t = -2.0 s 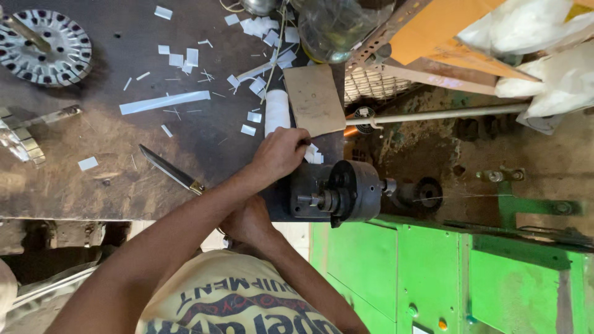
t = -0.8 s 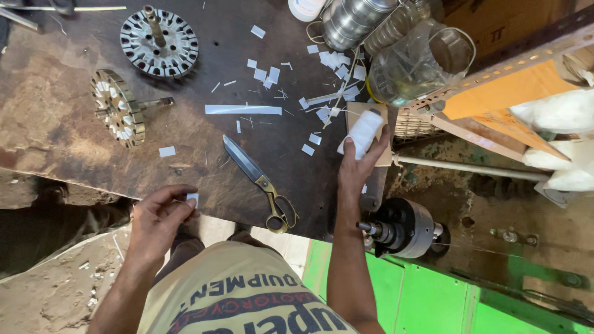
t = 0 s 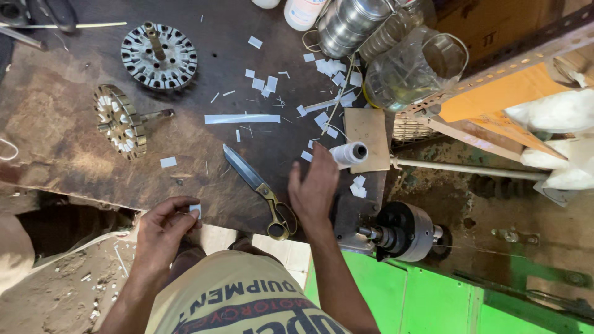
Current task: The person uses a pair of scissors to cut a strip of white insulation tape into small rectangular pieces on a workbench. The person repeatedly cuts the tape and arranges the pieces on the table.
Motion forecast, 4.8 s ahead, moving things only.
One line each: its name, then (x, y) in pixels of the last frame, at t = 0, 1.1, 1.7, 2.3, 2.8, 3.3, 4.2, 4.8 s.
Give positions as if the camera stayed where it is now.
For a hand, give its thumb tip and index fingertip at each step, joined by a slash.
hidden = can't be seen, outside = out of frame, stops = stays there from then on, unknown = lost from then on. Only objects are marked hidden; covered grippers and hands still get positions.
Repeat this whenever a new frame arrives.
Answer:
large brass-handled scissors: (263, 190) (263, 190) (263, 190) (257, 188) (270, 193) (244, 214) (245, 204) (283, 132)
small white tape piece: (195, 211) (198, 203) (253, 202) (224, 186) (215, 175) (210, 166) (209, 166) (242, 194)
small white tape piece: (306, 156) hidden (261, 192) hidden hidden hidden hidden hidden
left hand: (195, 214)/(197, 202) (198, 208)/(200, 197) (244, 202)/(247, 195) (215, 190)/(212, 183) (205, 183)/(200, 173) (199, 176)/(195, 168) (199, 174)/(196, 165) (230, 196)/(231, 184)
right hand: (302, 165)/(322, 145) (302, 195)/(299, 182) (271, 192)/(267, 171) (276, 218)/(274, 194) (288, 212)/(290, 224) (286, 258)/(260, 243) (256, 242)/(258, 240) (262, 201)/(266, 182)

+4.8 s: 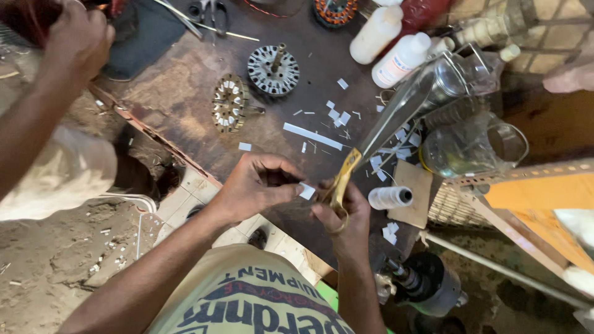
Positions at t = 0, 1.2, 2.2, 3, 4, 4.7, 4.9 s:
large brass-handled scissors: (357, 155) (370, 147) (324, 192) stops
small white tape piece: (306, 191) (316, 189) (275, 192) (279, 211) (283, 221) hidden hidden
left hand: (297, 189)/(302, 180) (307, 193)/(309, 183) (273, 190)/(278, 184) (270, 199)/(276, 206) (278, 221)/(279, 217) (279, 216)/(281, 209) (276, 208)/(276, 200)
right hand: (316, 206)/(323, 192) (326, 194)/(337, 177) (318, 220)/(328, 216) (286, 216)/(286, 215) (287, 221)/(289, 219) (287, 217)/(293, 214) (293, 214)/(299, 212)

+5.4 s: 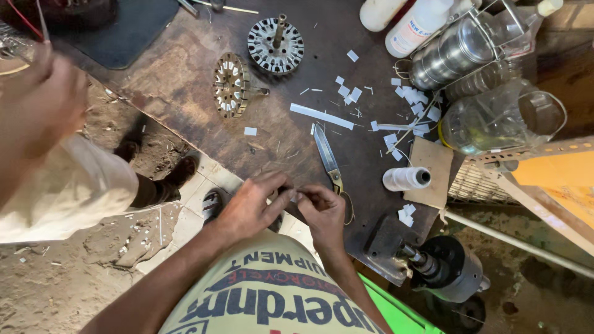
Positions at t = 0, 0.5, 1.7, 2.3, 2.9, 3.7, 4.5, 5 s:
large brass-handled scissors: (334, 174) (334, 174) (334, 174) (334, 174) (334, 174) (334, 175) (318, 197) (309, 196)
small white tape piece: hidden hidden hidden (264, 184) (292, 176) (298, 167) (303, 144) (300, 137)
small white tape piece: hidden hidden (279, 172) (292, 179) (297, 172) hidden hidden hidden
left hand: (290, 195)/(287, 189) (288, 198)/(284, 191) (240, 168)/(249, 159) (267, 174)/(267, 165) (287, 173)/(290, 169) (293, 169)/(293, 161) (298, 146)/(298, 141) (294, 140)/(293, 133)
right hand: (300, 196)/(299, 191) (298, 196)/(295, 195) (284, 191)/(288, 176) (295, 178)/(299, 171) (302, 175)/(308, 167) (335, 214)/(341, 193) (354, 243)/(315, 237) (349, 241)/(306, 234)

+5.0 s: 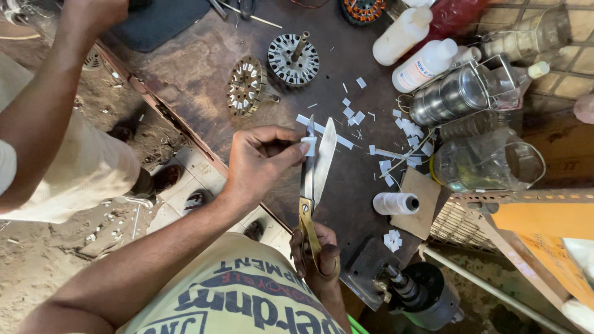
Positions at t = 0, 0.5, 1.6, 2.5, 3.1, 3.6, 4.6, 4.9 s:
large brass-handled scissors: (306, 204) (303, 202) (329, 233) (371, 150) (364, 141) (364, 188) (321, 202) (318, 200)
small white tape piece: (308, 146) (302, 147) (319, 191) (316, 193) (317, 196) (327, 169) (338, 138) (336, 138)
left hand: (303, 147)/(303, 141) (297, 148)/(297, 142) (313, 196)/(317, 182) (306, 194)/(313, 183) (310, 196)/(316, 187) (319, 169)/(323, 159) (331, 140)/(334, 129) (328, 140)/(332, 130)
right hand: (339, 253)/(296, 242) (306, 238)/(296, 244) (298, 304)/(309, 263) (321, 196)/(333, 184) (325, 191)/(330, 181) (354, 228)/(334, 223) (321, 254)/(301, 238) (302, 240)/(300, 238)

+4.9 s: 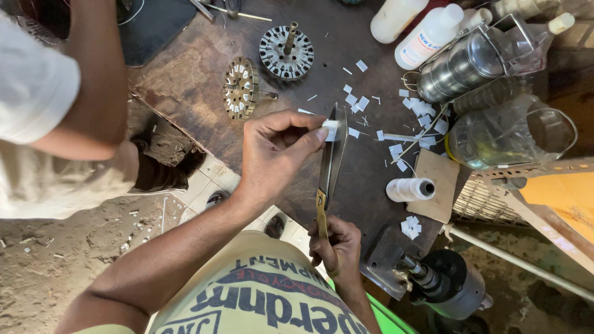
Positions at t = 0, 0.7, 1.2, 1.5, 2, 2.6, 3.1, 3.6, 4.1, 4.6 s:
large brass-handled scissors: (322, 195) (336, 190) (337, 181) stops
small white tape piece: (329, 130) (295, 182) (399, 236) (396, 236) hidden hidden hidden hidden hidden hidden
pile of cut white tape pieces: (411, 227) (411, 227) (411, 227) (411, 227) (411, 227) (411, 227) (422, 240) stops
left hand: (322, 134)/(325, 122) (294, 183)/(298, 172) (396, 232)/(400, 226) (392, 233)/(394, 228) (318, 196)/(321, 197) (281, 159)/(278, 159) (273, 148)/(269, 148) (264, 150)/(261, 152) stops
right hand: (312, 236)/(311, 234) (320, 222)/(331, 216) (307, 238)/(316, 223) (308, 243)/(319, 228) (346, 241)/(383, 232) (349, 235)/(384, 226) (361, 234)/(400, 232) (362, 239)/(395, 233) stops

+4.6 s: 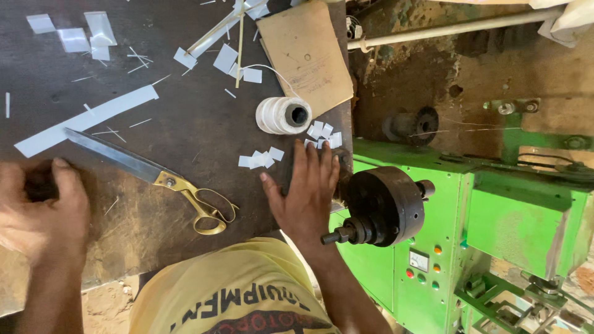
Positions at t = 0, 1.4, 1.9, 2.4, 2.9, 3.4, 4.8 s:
pile of cut white tape pieces: (323, 135) (265, 160) (269, 159) (272, 158) (270, 157) (271, 157) (285, 136)
left hand: (56, 179)/(55, 182) (51, 180)/(46, 176) (46, 184)/(29, 176) (44, 179)/(37, 177) (46, 185)/(45, 187) (59, 179)/(55, 186) (266, 140)/(269, 124)
right hand: (261, 179)/(294, 143) (264, 159)/(301, 128) (263, 175)/(288, 148) (271, 162)/(302, 137) (265, 161)/(300, 131) (281, 159)/(302, 133) (280, 208)/(282, 191)

